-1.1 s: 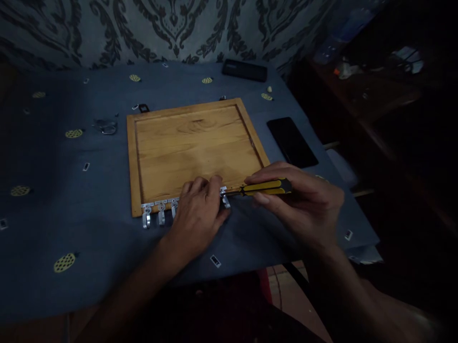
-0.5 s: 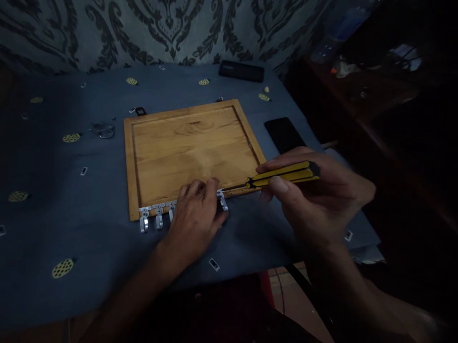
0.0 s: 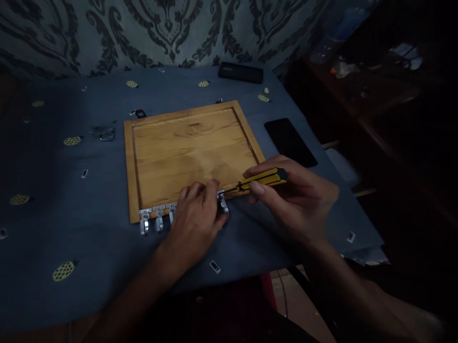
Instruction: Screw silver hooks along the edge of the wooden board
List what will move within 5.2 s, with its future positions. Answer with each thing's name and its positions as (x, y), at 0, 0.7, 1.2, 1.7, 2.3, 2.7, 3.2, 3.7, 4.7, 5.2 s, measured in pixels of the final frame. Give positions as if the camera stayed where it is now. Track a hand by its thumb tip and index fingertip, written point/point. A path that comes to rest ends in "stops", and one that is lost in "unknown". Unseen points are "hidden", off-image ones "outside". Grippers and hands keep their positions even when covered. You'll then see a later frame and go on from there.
yellow and black screwdriver: (255, 182) (253, 186) (252, 183) (247, 184) (265, 178) (263, 181) (267, 191) (260, 187) (257, 188) (328, 199)
right hand: (245, 181)/(246, 176) (230, 190)/(243, 185) (236, 188)/(240, 180) (224, 195)/(240, 188) (250, 178)/(257, 181) (246, 180)/(252, 181) (252, 190)/(255, 188) (243, 190)/(250, 182) (243, 194)/(249, 200) (359, 192)/(316, 197)

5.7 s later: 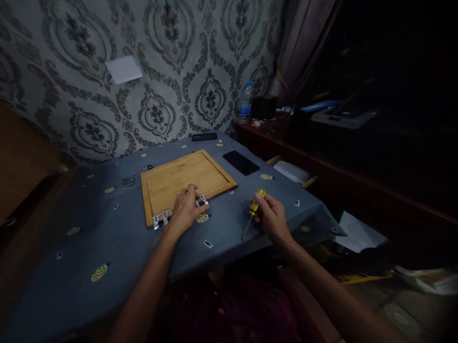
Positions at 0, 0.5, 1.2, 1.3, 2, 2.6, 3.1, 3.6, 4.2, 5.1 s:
yellow and black screwdriver: (253, 211) (253, 211) (254, 211) (254, 211) (255, 210) (254, 209) (254, 194) (216, 171) (221, 171) (220, 172)
right hand: (254, 191)/(252, 204) (252, 194)/(251, 205) (253, 195)/(253, 207) (254, 195)/(253, 206) (254, 194)/(252, 207) (252, 193)/(249, 206) (254, 179)/(249, 187) (214, 171)/(212, 168) (220, 174)/(218, 165) (218, 165)/(218, 169)

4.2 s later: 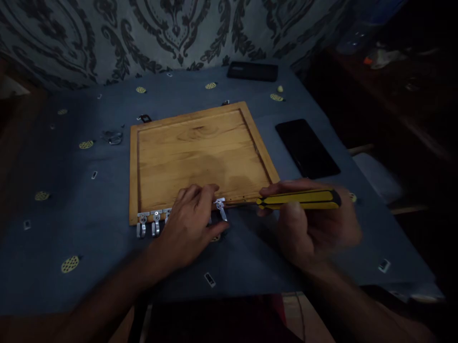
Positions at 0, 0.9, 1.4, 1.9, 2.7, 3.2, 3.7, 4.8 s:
yellow and black screwdriver: (285, 201) (275, 188) (280, 183) (279, 186) (258, 192) (251, 193) (248, 198) (243, 201)
right hand: (277, 201)/(282, 182) (281, 178)/(269, 175) (286, 161)/(279, 168) (283, 167)/(278, 160) (251, 191)/(268, 176) (242, 190)/(255, 175) (227, 198)/(235, 197) (226, 206)/(221, 197)

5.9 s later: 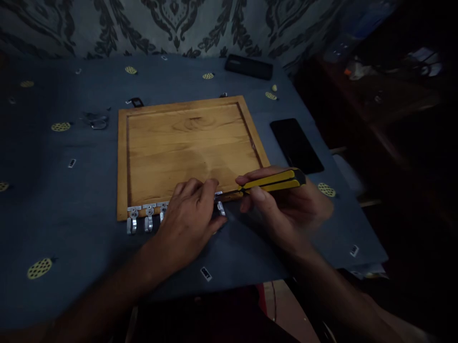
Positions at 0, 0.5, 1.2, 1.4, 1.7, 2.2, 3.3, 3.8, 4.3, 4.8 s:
yellow and black screwdriver: (263, 185) (259, 184) (256, 184) (259, 190) (272, 187) (262, 191) (254, 191) (259, 192) (266, 197) (256, 200)
right hand: (244, 188)/(247, 178) (242, 187)/(239, 176) (238, 187)/(237, 180) (241, 194)/(239, 179) (254, 190)/(251, 176) (244, 196)/(243, 182) (234, 197)/(234, 187) (259, 199)/(242, 171) (284, 196)/(253, 176) (269, 199)/(251, 188)

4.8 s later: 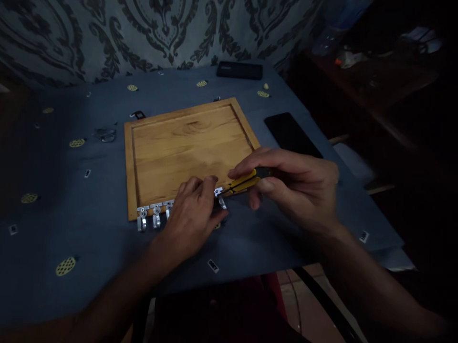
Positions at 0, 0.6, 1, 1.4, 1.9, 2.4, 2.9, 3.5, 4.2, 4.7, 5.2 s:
yellow and black screwdriver: (241, 184) (246, 182) (271, 181) (259, 179) (248, 181) (246, 182) (247, 183) (246, 183) (239, 182) (229, 181) (236, 185)
right hand: (250, 181)/(237, 175) (239, 188)/(235, 169) (262, 185)/(260, 171) (252, 184)/(249, 173) (241, 189)/(234, 173) (236, 191)/(230, 177) (230, 191)/(230, 179) (231, 190)/(227, 182) (249, 149)/(251, 191) (232, 141)/(256, 197) (249, 137)/(250, 201)

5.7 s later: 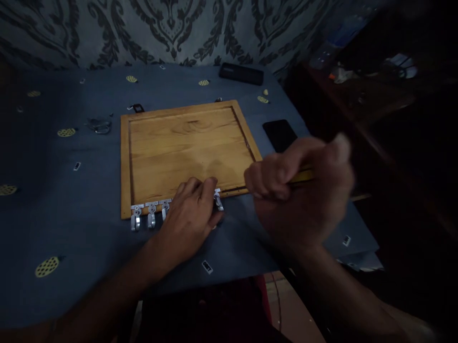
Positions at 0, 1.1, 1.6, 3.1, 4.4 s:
yellow and black screwdriver: (283, 179) (287, 177) (261, 184) (273, 185) (248, 163)
left hand: (217, 208)/(220, 190) (214, 210)/(219, 183) (216, 209)/(217, 189) (219, 206)/(216, 183) (245, 166)/(254, 167)
right hand: (314, 134)/(283, 190) (306, 146)/(281, 189) (284, 139)/(260, 182) (312, 132)/(273, 176) (302, 141)/(233, 109)

